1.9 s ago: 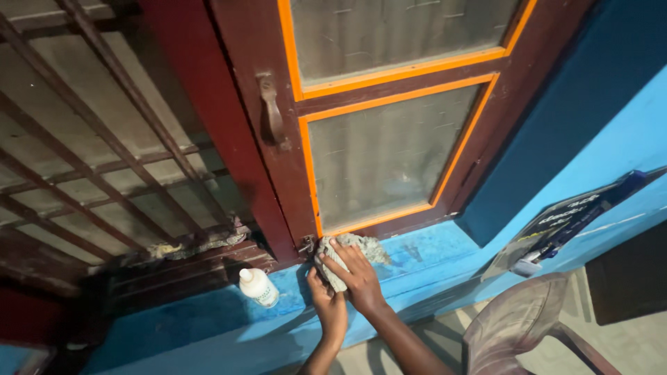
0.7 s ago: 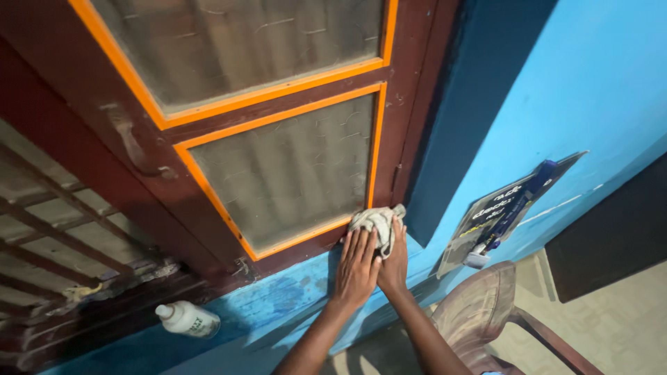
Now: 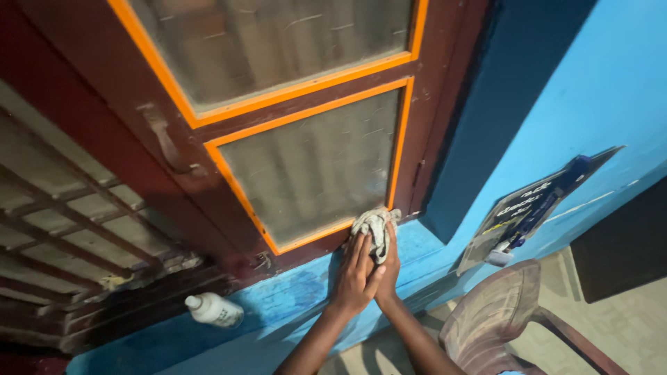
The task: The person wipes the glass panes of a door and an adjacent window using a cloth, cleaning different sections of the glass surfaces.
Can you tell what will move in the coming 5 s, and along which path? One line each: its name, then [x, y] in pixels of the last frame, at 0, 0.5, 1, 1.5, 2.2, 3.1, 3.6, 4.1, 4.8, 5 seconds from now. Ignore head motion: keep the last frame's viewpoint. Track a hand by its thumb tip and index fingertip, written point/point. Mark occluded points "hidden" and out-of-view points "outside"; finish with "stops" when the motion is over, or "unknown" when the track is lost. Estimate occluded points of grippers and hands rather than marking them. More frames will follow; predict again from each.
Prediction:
grey-white cleaning cloth: [376, 228] [296, 263] [282, 267] [322, 252] [388, 225] [391, 217] [311, 251] [236, 265] [207, 240] [217, 252]
left hand: [382, 267]/[367, 235] [306, 300]/[284, 272] [296, 305]/[274, 276] [340, 292]/[314, 258] [403, 260]/[383, 227] [411, 257]/[387, 224] [348, 288]/[312, 261] [292, 292]/[244, 272] [274, 279]/[221, 247] [277, 288]/[228, 257]
right hand: [365, 248]/[389, 222] [288, 285]/[306, 252] [276, 290]/[293, 256] [315, 272]/[338, 246] [377, 240]/[403, 220] [382, 232]/[401, 215] [313, 268]/[322, 247] [236, 285]/[237, 261] [202, 264]/[199, 238] [219, 269]/[215, 245]

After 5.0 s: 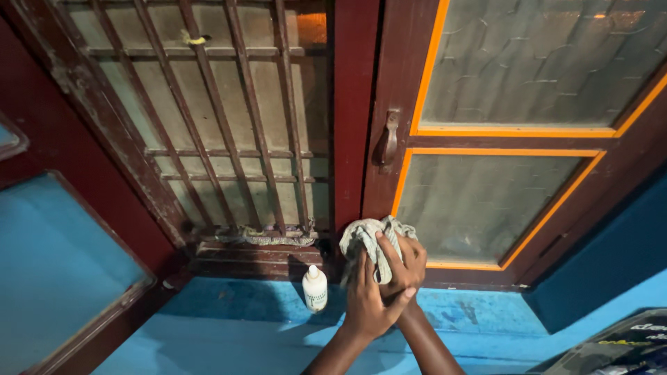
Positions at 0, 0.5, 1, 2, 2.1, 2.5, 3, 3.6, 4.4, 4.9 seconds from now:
grey-white cleaning cloth: [372, 242] [367, 255] [371, 235] [377, 252] [378, 254] [395, 199] [398, 186] [406, 134] [415, 125] outside
left hand: [412, 292]/[372, 250] [405, 303]/[366, 263] [415, 287]/[375, 243] [415, 301]/[376, 260] [415, 304]/[378, 263] [439, 261]/[409, 207] [436, 242]/[404, 191] [460, 207]/[406, 135] [454, 194]/[408, 123] [497, 3]/outside
right hand: [371, 256]/[380, 234] [365, 270]/[373, 250] [371, 248]/[383, 228] [376, 267]/[387, 245] [376, 269]/[387, 247] [394, 212]/[411, 187] [389, 196]/[407, 173] [397, 152]/[424, 119] [402, 155]/[432, 113] outside

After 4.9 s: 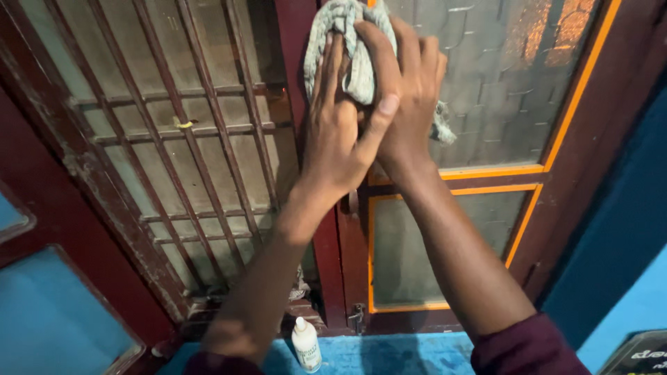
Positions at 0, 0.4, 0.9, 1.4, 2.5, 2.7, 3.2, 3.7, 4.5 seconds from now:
grey-white cleaning cloth: [352, 44] [353, 96] [351, 59] outside outside outside outside outside outside
left hand: [388, 108]/[364, 85] [389, 153]/[365, 147] [382, 118]/[354, 76] outside outside outside outside outside outside
right hand: [356, 75]/[366, 33] [349, 126]/[359, 85] [357, 84]/[356, 43] outside outside outside outside outside outside

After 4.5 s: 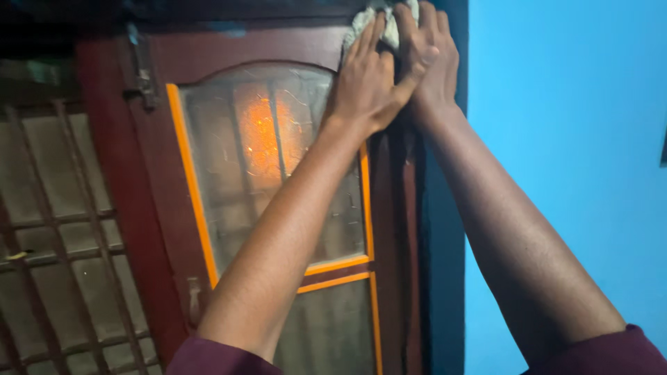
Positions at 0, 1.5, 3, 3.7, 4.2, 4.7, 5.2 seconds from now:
grey-white cleaning cloth: [386, 25] [400, 124] [409, 239] [405, 282] [353, 301] [261, 335] [269, 338]
left hand: [429, 64]/[383, 57] [440, 182]/[394, 175] [445, 304]/[407, 246] [438, 342]/[404, 289] [382, 364]/[349, 307] outside/[251, 341] outside/[272, 343]
right hand: [404, 44]/[402, 5] [396, 142]/[417, 109] [410, 260]/[420, 232] [410, 304]/[417, 277] [345, 328]/[359, 295] [253, 361]/[259, 327] [265, 372]/[268, 330]

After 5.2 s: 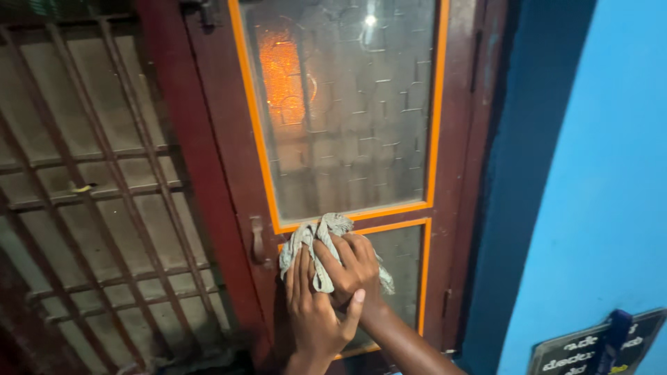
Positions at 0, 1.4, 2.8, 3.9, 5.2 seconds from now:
grey-white cleaning cloth: [319, 246] [377, 235] [337, 240] [454, 236] [444, 329]
left hand: [362, 292]/[322, 250] [415, 290]/[375, 246] [383, 291]/[334, 245] [499, 287]/[463, 249] outside/[447, 343]
right hand: [315, 273]/[319, 239] [372, 248]/[381, 231] [333, 268]/[335, 236] [456, 248]/[465, 228] [445, 340]/[453, 320]

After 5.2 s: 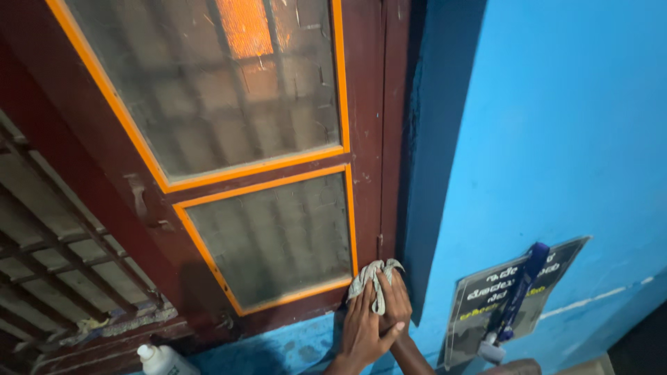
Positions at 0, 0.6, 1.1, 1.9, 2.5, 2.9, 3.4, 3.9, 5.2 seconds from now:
grey-white cleaning cloth: [374, 279] [372, 244] [367, 170] [364, 228] [370, 250] [374, 277] [361, 194] [360, 198] [376, 287]
left hand: [402, 326]/[378, 291] [411, 294]/[384, 251] [413, 228]/[378, 180] [401, 276]/[373, 246] [403, 295]/[377, 261] [405, 321]/[379, 284] [404, 256]/[373, 211] [401, 251]/[370, 210] [403, 330]/[380, 293]
right hand: [373, 290]/[382, 271] [369, 253]/[380, 233] [367, 182]/[375, 156] [366, 238]/[374, 219] [371, 259]/[380, 240] [373, 287]/[384, 269] [358, 211]/[367, 182] [359, 211]/[367, 186] [377, 300]/[388, 277]

